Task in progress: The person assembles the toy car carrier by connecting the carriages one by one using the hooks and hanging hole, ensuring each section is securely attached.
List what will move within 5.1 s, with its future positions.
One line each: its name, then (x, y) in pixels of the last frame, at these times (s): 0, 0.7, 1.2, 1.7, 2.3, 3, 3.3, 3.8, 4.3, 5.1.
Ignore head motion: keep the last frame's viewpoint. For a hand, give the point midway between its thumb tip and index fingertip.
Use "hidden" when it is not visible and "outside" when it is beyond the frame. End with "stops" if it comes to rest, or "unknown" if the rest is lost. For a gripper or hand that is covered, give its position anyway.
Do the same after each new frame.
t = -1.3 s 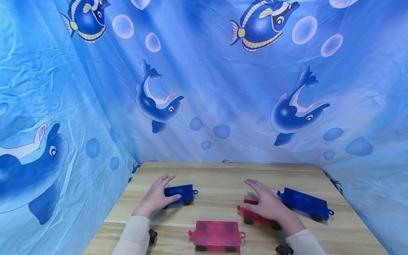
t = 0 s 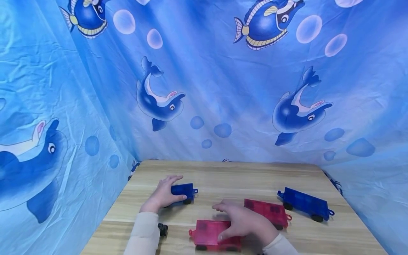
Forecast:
blue toy carriage: (175, 194) (175, 194) (175, 194) (174, 194) (173, 192) (169, 188) (167, 187) (167, 187) (167, 188) (171, 190)
red toy carriage: (217, 234) (217, 233) (216, 233) (213, 231) (211, 227) (211, 218) (210, 215) (211, 210) (213, 205) (217, 200)
right hand: (211, 225) (212, 238) (210, 239) (209, 236) (206, 231) (205, 220) (204, 217) (206, 212) (208, 206) (212, 203)

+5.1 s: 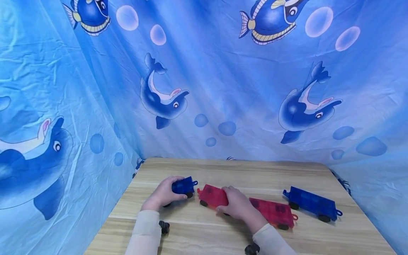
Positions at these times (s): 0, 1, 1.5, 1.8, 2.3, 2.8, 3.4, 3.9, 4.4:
blue toy carriage: (175, 188) (178, 192) (178, 191) (177, 192) (177, 192) (178, 193) (174, 193) (168, 195) (165, 198)
red toy carriage: (221, 198) (221, 199) (221, 199) (222, 198) (221, 198) (222, 198) (218, 197) (212, 197) (208, 198)
left hand: (181, 188) (185, 192) (184, 193) (184, 193) (184, 193) (184, 195) (179, 195) (174, 197) (171, 199)
right hand: (216, 201) (216, 201) (216, 201) (217, 201) (216, 200) (217, 201) (218, 201) (224, 200) (241, 201)

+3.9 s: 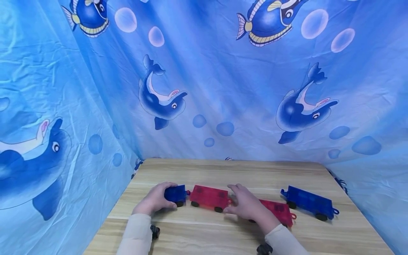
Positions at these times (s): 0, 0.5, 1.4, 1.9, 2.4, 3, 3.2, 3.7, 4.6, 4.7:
red toy carriage: (270, 212) (270, 212) (268, 212) (268, 212) (267, 211) (265, 207) (262, 205) (259, 201) stops
left hand: (173, 197) (169, 200) (166, 201) (166, 201) (172, 188) (186, 184) (191, 184) (202, 186) (208, 192) (208, 192)
right hand: (222, 200) (239, 201) (258, 213) (258, 213) (257, 212) (254, 210) (252, 208) (250, 203) stops

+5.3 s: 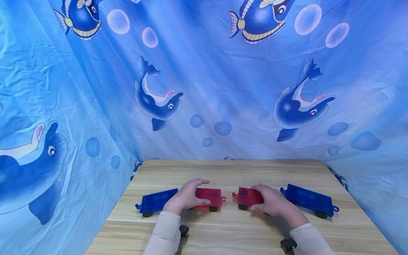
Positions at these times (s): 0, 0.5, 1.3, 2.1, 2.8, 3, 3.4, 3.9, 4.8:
red toy carriage: (258, 199) (257, 199) (255, 199) (254, 200) (252, 201) stops
left hand: (206, 194) (207, 196) (209, 200) (207, 199) (209, 197) (209, 197) (211, 198) stops
right hand: (247, 200) (247, 201) (245, 201) (244, 203) (242, 204) stops

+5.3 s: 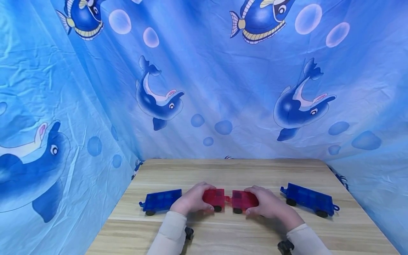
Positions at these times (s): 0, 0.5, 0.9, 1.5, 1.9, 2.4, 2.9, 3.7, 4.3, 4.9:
blue toy carriage: (164, 200) (164, 200) (164, 201) (157, 201) (152, 202) stops
red toy carriage: (207, 198) (206, 199) (206, 199) (200, 198) (195, 198) stops
red toy carriage: (252, 201) (252, 201) (252, 202) (245, 201) (240, 201) (236, 201) stops
left hand: (212, 201) (211, 202) (211, 202) (205, 202) (201, 201) (196, 201) (196, 200) (197, 200) (197, 201) (207, 195)
right hand: (242, 203) (241, 203) (241, 203) (250, 202) (264, 198) (290, 195) (304, 197) (305, 201) (303, 201) (301, 202)

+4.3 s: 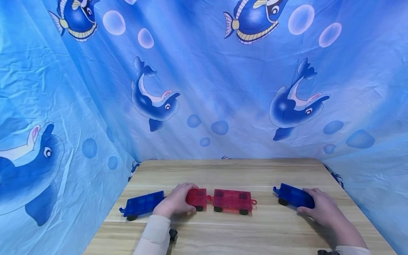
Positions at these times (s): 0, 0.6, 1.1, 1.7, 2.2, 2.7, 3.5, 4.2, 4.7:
blue toy carriage: (301, 198) (299, 200) (297, 199) (295, 200) (294, 200) (293, 200) (291, 202) stops
left hand: (193, 202) (203, 195) (216, 194) (229, 197) (236, 201) (238, 205) stops
right hand: (299, 200) (297, 201) (294, 201) (291, 202) (290, 202) (289, 203) (287, 203) stops

